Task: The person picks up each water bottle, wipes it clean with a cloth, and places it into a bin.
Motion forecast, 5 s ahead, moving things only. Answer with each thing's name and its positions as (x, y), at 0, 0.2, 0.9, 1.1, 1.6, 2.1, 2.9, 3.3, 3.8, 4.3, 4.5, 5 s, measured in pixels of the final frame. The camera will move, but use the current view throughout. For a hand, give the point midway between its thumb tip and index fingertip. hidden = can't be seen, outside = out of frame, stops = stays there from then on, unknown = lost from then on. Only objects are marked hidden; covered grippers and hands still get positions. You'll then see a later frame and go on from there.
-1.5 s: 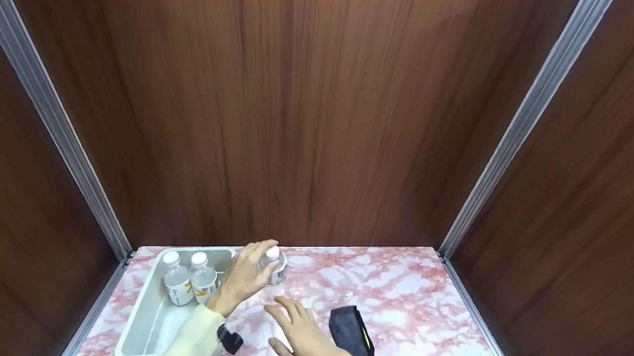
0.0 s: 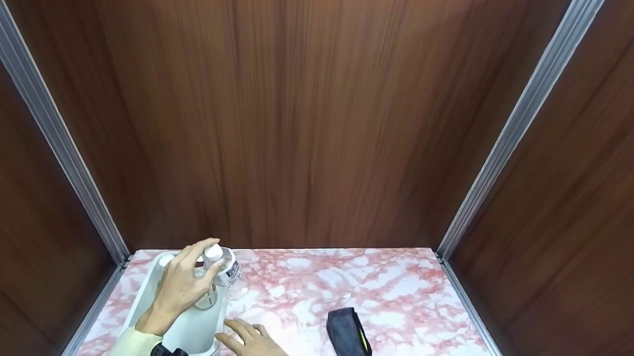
clear water bottle with white cap: (227, 271) (220, 270) (207, 276) (203, 277) (194, 283) (183, 292) (169, 301) (169, 304) (170, 302) (172, 303) stops
left hand: (225, 249) (219, 248) (204, 253) (200, 254) (191, 259) (184, 265) (171, 275) (170, 275) (172, 274) (174, 273) stops
right hand: (224, 346) (220, 349) (214, 355) stops

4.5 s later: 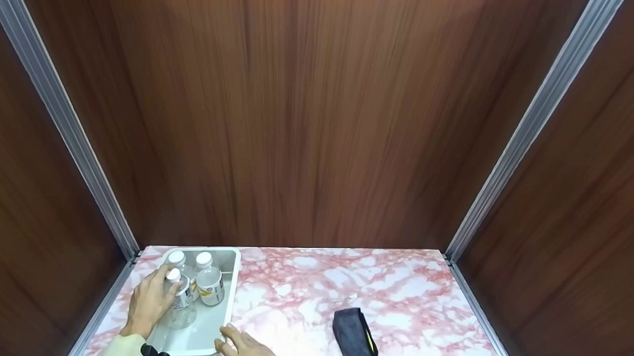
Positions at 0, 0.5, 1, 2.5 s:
clear water bottle with white cap: (180, 300) (185, 300) (183, 304) (186, 316)

